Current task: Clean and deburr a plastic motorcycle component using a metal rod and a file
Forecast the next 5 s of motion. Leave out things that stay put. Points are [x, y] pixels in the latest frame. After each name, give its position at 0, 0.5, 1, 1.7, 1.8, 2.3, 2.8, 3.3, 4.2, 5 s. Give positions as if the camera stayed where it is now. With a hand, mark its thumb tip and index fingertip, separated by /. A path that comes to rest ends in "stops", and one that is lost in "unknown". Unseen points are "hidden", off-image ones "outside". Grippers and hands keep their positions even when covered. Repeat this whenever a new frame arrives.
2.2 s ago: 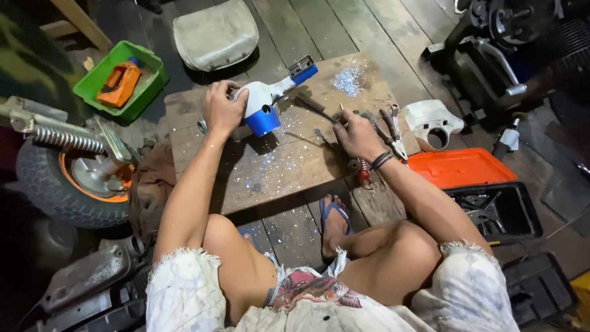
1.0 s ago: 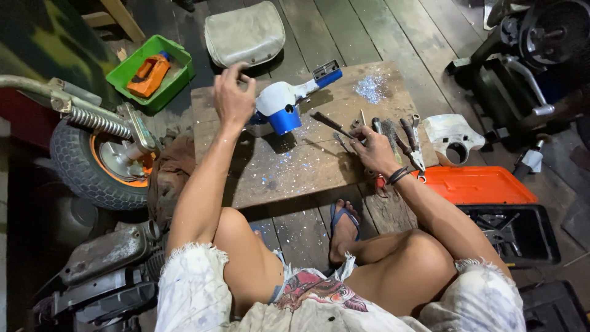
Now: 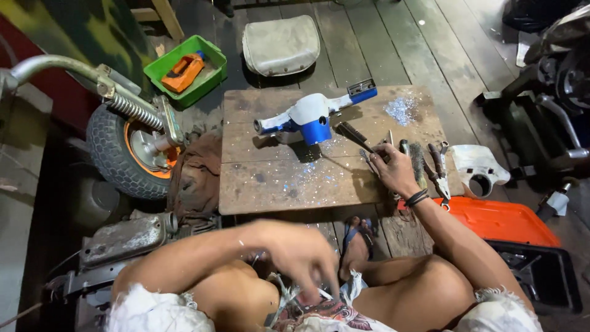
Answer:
long dark narrow brush: [360, 140] [363, 138] [348, 198] [361, 170] [357, 193] [360, 167] [344, 161] [348, 162] [358, 177] [340, 163]
left hand: [314, 304]/[337, 299] [324, 216]/[319, 200] [246, 152]/[244, 138] [236, 152]/[234, 139] [231, 153]/[234, 139] [234, 154]/[232, 142] [239, 157]/[233, 148] [241, 154]/[239, 139] stops
right hand: [371, 156]/[374, 152] [375, 153]/[375, 147] [367, 198]/[363, 195] [381, 176]/[378, 172] [374, 193]/[370, 190] [378, 172]/[378, 167] [367, 172]/[358, 164] [362, 174]/[364, 159] [372, 177]/[370, 170] [356, 169]/[357, 164]

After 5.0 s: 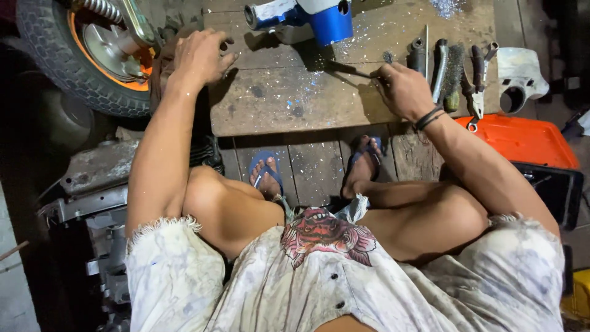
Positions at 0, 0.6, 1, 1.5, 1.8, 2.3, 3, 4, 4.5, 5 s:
blue and white handlebar housing: [323, 8] [323, 8] [323, 8] [323, 8] [323, 8] [323, 8] [323, 8] [323, 8] [323, 3] outside
long dark narrow brush: [357, 73] [335, 84] [355, 72] [328, 89] [312, 109] [325, 92] [304, 110] [264, 109] [279, 106] [305, 92]
left hand: [232, 55]/[226, 37] [236, 56]/[230, 32] [230, 53]/[225, 34] [227, 54]/[222, 33] [225, 54]/[220, 36] [213, 48]/[210, 36] [216, 46]/[209, 37] [221, 17]/outside [311, 31]/outside outside
right hand: [377, 81]/[379, 75] [358, 95]/[362, 83] [372, 82]/[375, 73] [358, 101]/[353, 87] [341, 114]/[336, 107] [346, 99]/[344, 88] [330, 113]/[332, 106] [294, 118]/[290, 111] [306, 118]/[300, 110] [330, 106]/[328, 100]

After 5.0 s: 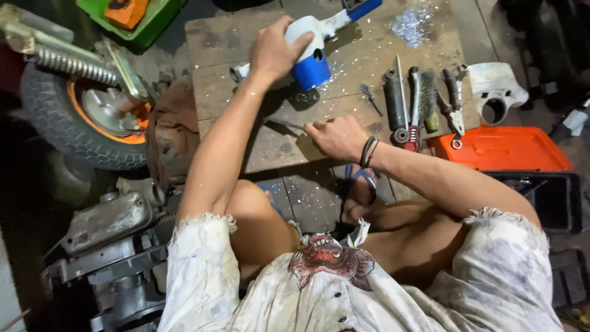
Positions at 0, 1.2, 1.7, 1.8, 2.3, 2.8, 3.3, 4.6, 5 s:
blue and white handlebar housing: [303, 44] [257, 45] [128, 115] [120, 127] [110, 123] [122, 100] [125, 60] [101, 90] [111, 82]
long dark narrow brush: [293, 126] [276, 143] [265, 126] [259, 141] [226, 133] [229, 116] [254, 82] [224, 70] [210, 95]
left hand: [311, 34]/[296, 31] [239, 18]/[235, 31] [81, 100]/[72, 88] [75, 108]/[79, 109] [65, 112]/[85, 130] [77, 85]/[95, 104] [88, 57]/[111, 76] [68, 80]/[85, 98] [82, 71]/[97, 94]
right hand: [318, 136]/[316, 131] [303, 148]/[300, 137] [286, 136]/[294, 123] [284, 143]/[284, 134] [254, 144]/[252, 134] [250, 144]/[253, 130] [266, 109]/[275, 97] [244, 94]/[244, 77] [219, 101]/[226, 95]

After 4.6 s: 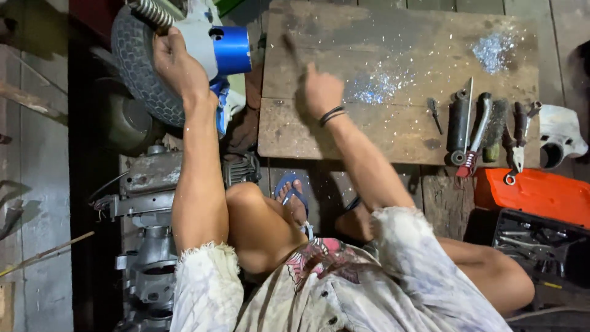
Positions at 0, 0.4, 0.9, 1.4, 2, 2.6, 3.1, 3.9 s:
blue and white handlebar housing: [201, 50] [211, 45] [209, 45] [211, 43] [217, 35] [219, 30] [216, 32] [228, 28]
long dark narrow brush: [296, 55] [276, 77] [298, 61] [320, 51] [362, 54] [354, 37] [335, 30] [330, 30]
left hand: [169, 33]/[179, 54] [182, 27]/[188, 52] [176, 29]/[185, 52] [180, 26]/[189, 50] [184, 21]/[195, 37] [186, 16]/[195, 40] [187, 17]/[196, 37] [201, 12]/[205, 38]
right hand: [308, 83]/[312, 67] [284, 84]/[291, 81] [308, 81]/[310, 81] [328, 73]/[332, 74] [373, 80]/[373, 76] [363, 61]/[371, 48] [341, 48]/[338, 46] [341, 57]/[341, 47]

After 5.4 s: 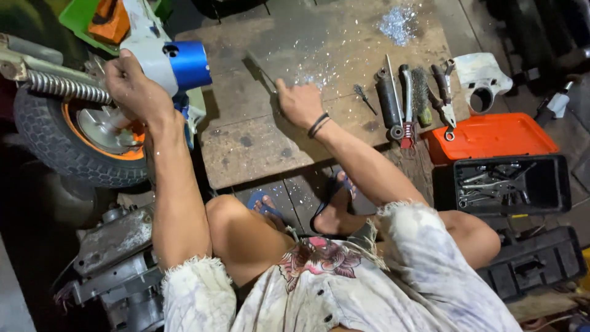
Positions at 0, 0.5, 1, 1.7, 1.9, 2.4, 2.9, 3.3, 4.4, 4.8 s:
blue and white handlebar housing: [159, 65] [169, 61] [177, 60] [175, 65] [174, 69] [184, 70] [190, 71] [193, 70] [205, 68] [195, 70]
long dark narrow brush: [265, 73] [269, 75] [274, 97] [271, 103] [335, 65] [345, 58] [355, 48] [300, 53] [284, 141] [277, 146]
left hand: [120, 55]/[134, 79] [133, 50]/[144, 72] [141, 47]/[150, 66] [139, 51]/[148, 70] [141, 53]/[150, 73] [154, 51]/[161, 72] [160, 50]/[165, 72] [163, 51]/[168, 73] [174, 45]/[176, 70] [165, 51]/[167, 73]
right hand: [283, 90]/[282, 88] [283, 93]/[287, 88] [289, 124]/[293, 114] [287, 127]/[294, 117] [340, 84]/[350, 86] [351, 72]/[357, 79] [358, 65]/[364, 69] [316, 73]/[316, 69] [305, 153]/[313, 151] [295, 159]/[304, 155]

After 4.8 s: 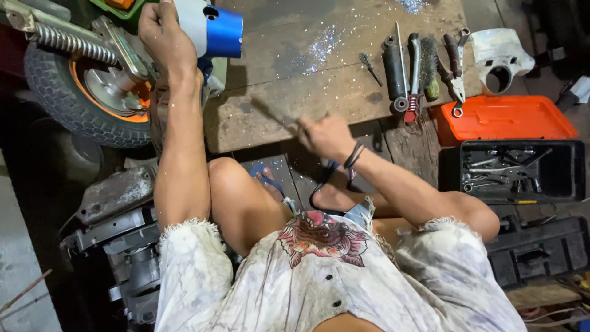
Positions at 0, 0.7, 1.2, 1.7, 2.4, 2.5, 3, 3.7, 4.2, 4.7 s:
blue and white handlebar housing: [194, 26] [193, 32] [192, 29] [199, 26] [213, 23] [216, 22] [219, 22] [223, 22] [206, 51] [210, 71]
long dark narrow brush: [278, 116] [336, 86] [343, 112] [350, 96] [366, 67] [340, 92] [321, 106] [320, 105] [334, 76] [346, 74]
left hand: [163, 4]/[164, 27] [161, 5]/[161, 35] [160, 3]/[164, 28] [166, 0]/[166, 29] outside/[177, 25] outside/[178, 22] outside/[192, 15] outside/[192, 18] [173, 23]/[169, 49] [172, 56]/[166, 78]
right hand: [294, 128]/[303, 125] [350, 103]/[354, 95] [367, 117]/[366, 110] [373, 100]/[374, 98] [388, 82]/[387, 80] [360, 104]/[360, 94] [373, 75]/[373, 81] [347, 112]/[355, 108] [353, 108]/[354, 97] [413, 51]/[427, 46]

